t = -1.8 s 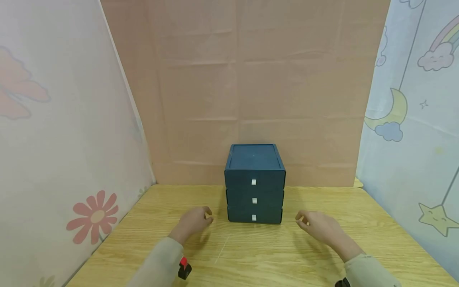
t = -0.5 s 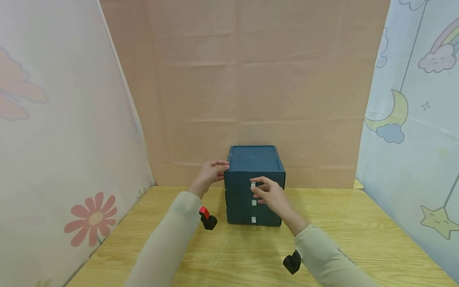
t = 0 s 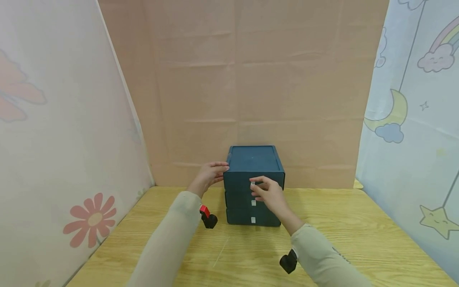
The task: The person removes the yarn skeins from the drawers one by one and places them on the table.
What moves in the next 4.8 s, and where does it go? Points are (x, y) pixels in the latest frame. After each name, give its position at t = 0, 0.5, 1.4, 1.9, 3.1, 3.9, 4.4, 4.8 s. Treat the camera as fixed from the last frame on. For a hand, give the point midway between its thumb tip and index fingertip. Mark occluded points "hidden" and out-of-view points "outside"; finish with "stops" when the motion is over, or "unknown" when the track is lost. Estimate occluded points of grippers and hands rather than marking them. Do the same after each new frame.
dark blue drawer with white pull tab: (254, 182) (254, 182) (253, 182) (253, 187) (255, 202) (254, 209) stops
pink yarn skein: hidden hidden hidden (254, 173) (255, 186) (255, 192) stops
right hand: (254, 185) (255, 186) (255, 187) (254, 192) (255, 211) (254, 220) stops

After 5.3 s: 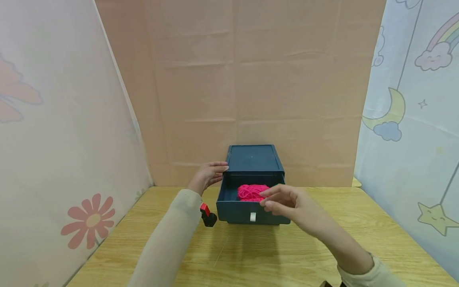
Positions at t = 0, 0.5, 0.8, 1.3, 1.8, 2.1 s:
pink yarn skein: (253, 192) (253, 192) (253, 192) (255, 192) (256, 189) (262, 174)
right hand: (267, 204) (259, 174) (258, 183) (256, 192) (258, 187) (267, 172)

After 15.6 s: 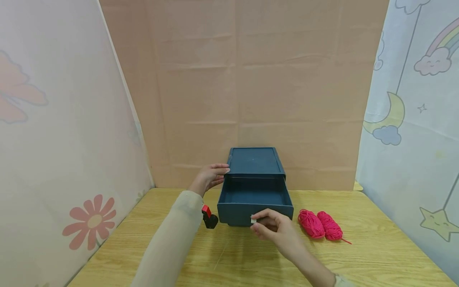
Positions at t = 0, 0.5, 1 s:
dark blue drawer with white pull tab: (255, 211) (254, 205) (250, 196)
right hand: (256, 225) (255, 215) (254, 204)

